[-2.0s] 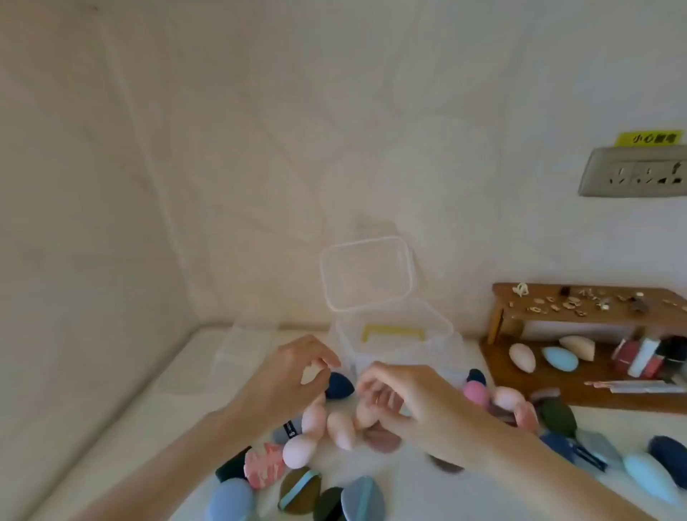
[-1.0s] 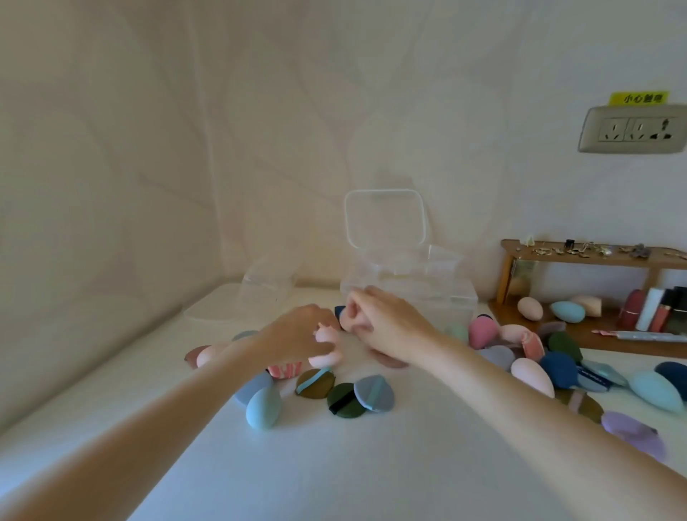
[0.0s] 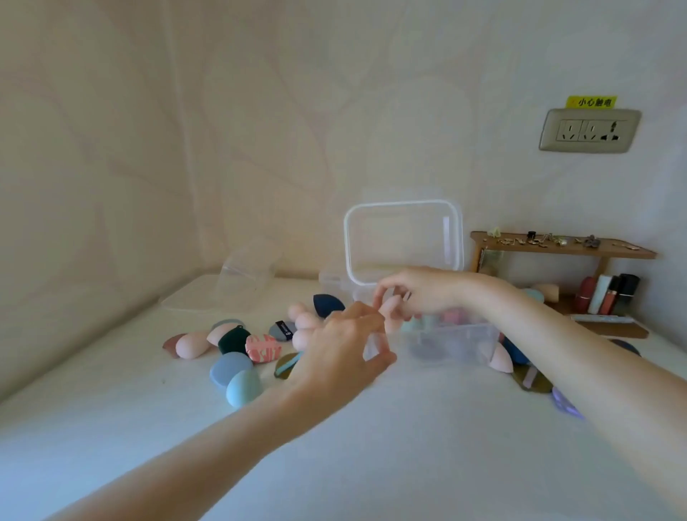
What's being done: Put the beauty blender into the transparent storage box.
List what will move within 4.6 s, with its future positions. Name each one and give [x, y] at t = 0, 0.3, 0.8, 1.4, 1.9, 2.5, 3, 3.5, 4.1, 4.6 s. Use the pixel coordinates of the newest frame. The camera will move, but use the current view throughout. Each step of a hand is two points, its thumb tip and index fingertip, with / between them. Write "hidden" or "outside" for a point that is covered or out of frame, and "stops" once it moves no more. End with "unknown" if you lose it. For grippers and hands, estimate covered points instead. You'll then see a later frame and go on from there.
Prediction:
transparent storage box with hinged lid: [421, 317] [408, 352] [407, 355] [396, 354] stops
pale pink beauty blender: [393, 312] [383, 344] [373, 338] [357, 338] [354, 343] [357, 343] [357, 347] [380, 345] stops
peach-pink beauty blender: [305, 339] [305, 339] [305, 339] [314, 341] [369, 321] [394, 327] [381, 347] [388, 342] stops
light pink teardrop beauty blender: [497, 357] [497, 357] [497, 357] [497, 357] [497, 357] [497, 357] [497, 357] [497, 357] [440, 298] [404, 342]
left hand: [395, 347]/[386, 348] [401, 386]/[393, 381] [374, 383]/[354, 336] [308, 333]/[315, 322] [374, 319]/[372, 300] [354, 327]/[360, 314] [357, 327]/[361, 315] [378, 341]/[380, 314] stops
right hand: [397, 309]/[373, 314] [387, 351]/[362, 356] [368, 335]/[361, 327] [366, 331]/[370, 336] [384, 283]/[369, 323] [388, 330]/[383, 315] [385, 338]/[383, 340] [427, 305]/[415, 307] [431, 298]/[423, 289] [408, 322]/[400, 329]

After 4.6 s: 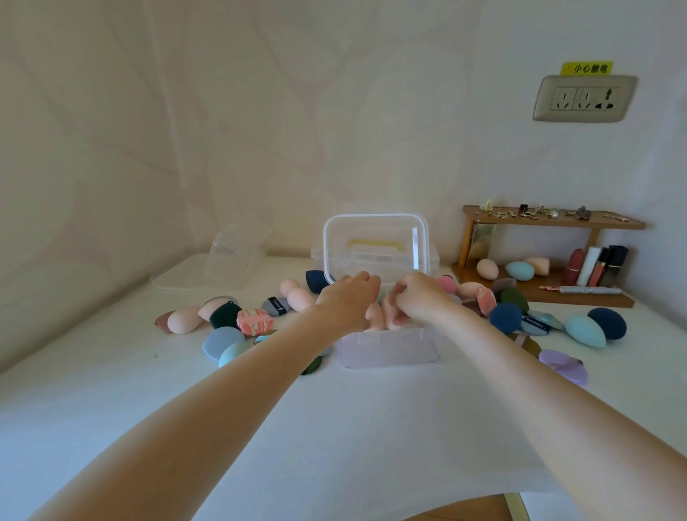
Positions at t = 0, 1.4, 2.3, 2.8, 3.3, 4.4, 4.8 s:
pale pink beauty blender: [370, 318] [344, 326] [342, 333] stops
light pink teardrop beauty blender: [394, 313] [370, 323] hidden hidden hidden hidden hidden
peach teardrop beauty blender: [301, 300] [354, 304] [365, 310] [367, 309] [368, 310] [373, 305] [373, 305]
lavender beauty blender: [459, 312] [459, 312] [459, 312] [459, 312] [459, 312] [461, 252] [380, 318]
left hand: [368, 314]/[371, 289] [357, 293]/[360, 281] [350, 316]/[346, 304] [346, 308]/[344, 298] [341, 321]/[346, 315] [354, 317]/[381, 306] [358, 314]/[368, 278]
right hand: [399, 295]/[391, 302] [367, 315]/[372, 313] [360, 325]/[377, 319] [348, 322]/[379, 317] [353, 325]/[381, 321] [441, 262]/[450, 234] [377, 324]/[366, 300]

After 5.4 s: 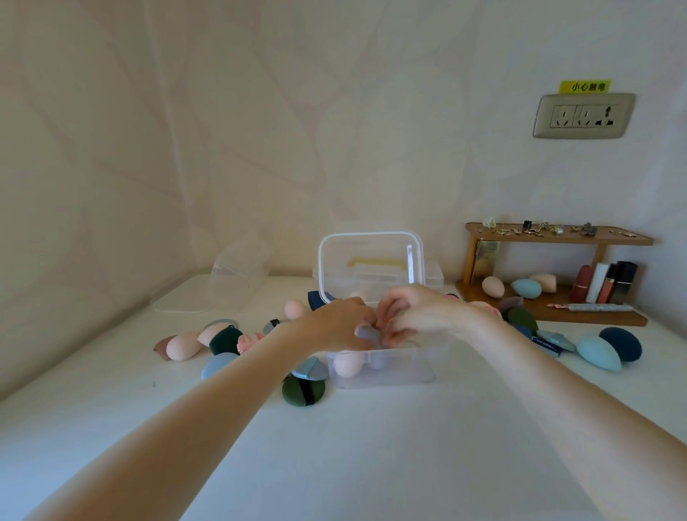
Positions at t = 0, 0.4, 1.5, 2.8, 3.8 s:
lavender beauty blender: [372, 344] [358, 343] [355, 347] [363, 353] [361, 356]
mint green beauty blender: hidden [404, 312] [394, 323] stops
left hand: [378, 340]/[372, 338] [362, 336]/[360, 325] [357, 341]/[362, 332] [365, 342]/[372, 322] [400, 343]/[388, 343]
right hand: [390, 326]/[380, 321] [412, 314]/[400, 319] [400, 323]/[407, 321] [448, 304]/[448, 295] [402, 322]/[395, 332]

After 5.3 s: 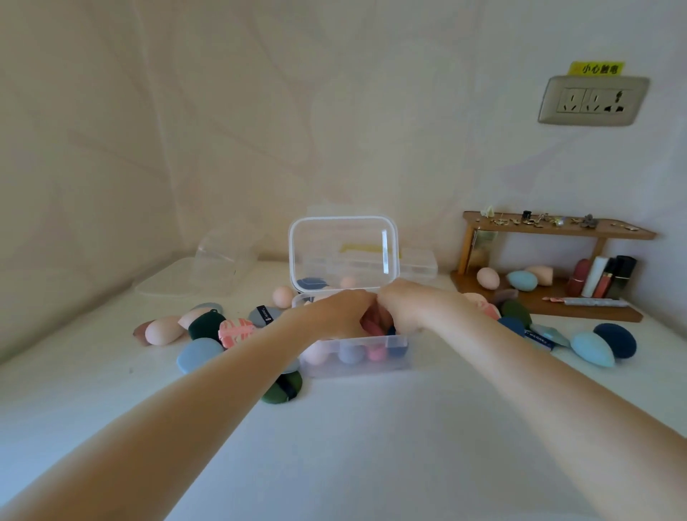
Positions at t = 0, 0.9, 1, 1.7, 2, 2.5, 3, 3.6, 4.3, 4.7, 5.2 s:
light blue beauty blender: hidden [209, 379] [209, 379] [293, 285] [320, 320] [307, 352] [296, 349] [300, 359] stops
dark green powder puff: [207, 327] [207, 327] [207, 327] [207, 327] [207, 327] [207, 327] [203, 319] [197, 307] [186, 353] stops
pink egg-shaped beauty blender: [164, 330] [164, 330] [164, 330] [164, 330] [164, 330] [164, 330] [164, 330] [164, 330] [167, 301] [325, 278] [345, 308]
left hand: [376, 332]/[375, 341] [332, 297]/[336, 289] [285, 290]/[292, 286] [253, 295]/[265, 294] [323, 332]/[310, 327] [310, 319]/[297, 320] [240, 287]/[252, 286] [201, 290]/[214, 280] [178, 313]/[181, 271] [325, 300]/[320, 265] [319, 335]/[327, 330]
right hand: [398, 318]/[400, 326] [341, 282]/[332, 287] [296, 288]/[286, 293] [296, 290]/[286, 269] [331, 320]/[309, 317] [317, 354]/[312, 339] [310, 335]/[307, 334] [310, 304]/[309, 309] [256, 300]/[253, 306] [330, 298]/[321, 268] [344, 313]/[338, 309]

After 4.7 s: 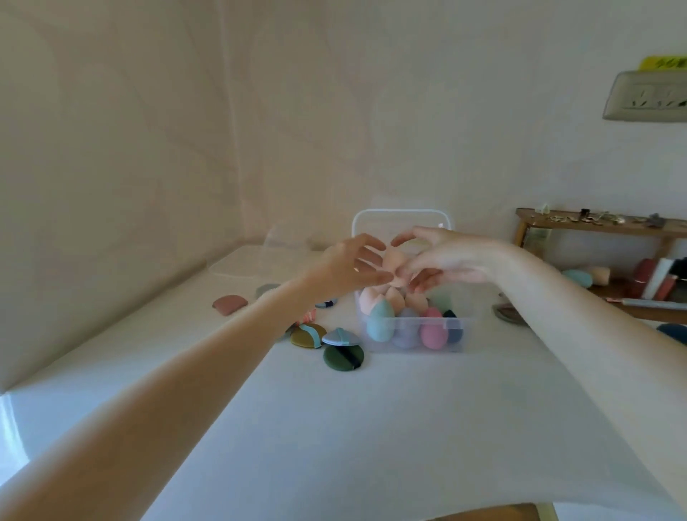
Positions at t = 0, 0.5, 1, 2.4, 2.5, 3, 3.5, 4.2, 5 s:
pink egg-shaped beauty blender: [394, 261] [409, 290] [403, 324] stops
peach angled beauty blender: [267, 298] [267, 298] [267, 298] hidden hidden [442, 259] [429, 318] [424, 330] [429, 329]
left hand: [392, 281]/[385, 251] [382, 314]/[389, 310] [385, 317]/[393, 309] [278, 295]/[291, 293] [269, 298]/[283, 294] [423, 286]/[420, 254] [396, 309]/[400, 310] [397, 308]/[397, 311] [337, 280]/[344, 272]
right hand: [396, 280]/[386, 254] [406, 296]/[399, 292] [397, 327]/[396, 319] [372, 280]/[368, 287] [369, 276]/[363, 286] [425, 277]/[427, 254] [433, 322]/[405, 312] [424, 332]/[424, 323] [375, 257]/[368, 271]

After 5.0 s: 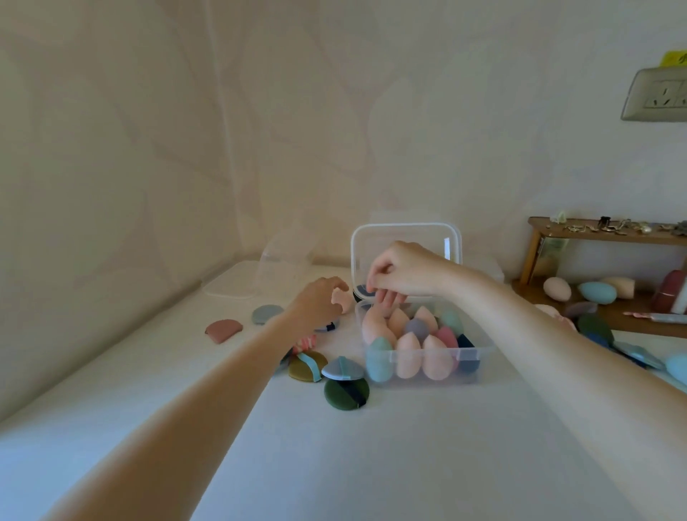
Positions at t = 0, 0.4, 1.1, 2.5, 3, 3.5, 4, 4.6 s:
soft peach beauty blender: [342, 300] [333, 285] [469, 334] [468, 359] stops
left hand: [338, 301]/[345, 291] [331, 286]/[331, 276] [460, 331]/[450, 315] [424, 317]/[426, 315] [320, 303]/[336, 306] [464, 332]/[466, 337] [475, 300]/[489, 309] [457, 342]/[466, 341]
right hand: [378, 279]/[371, 294] [384, 287]/[377, 302] [450, 332]/[450, 335] [436, 318]/[437, 317] [361, 286]/[357, 297] [494, 310]/[488, 312] [529, 282]/[512, 295] [457, 331]/[464, 331]

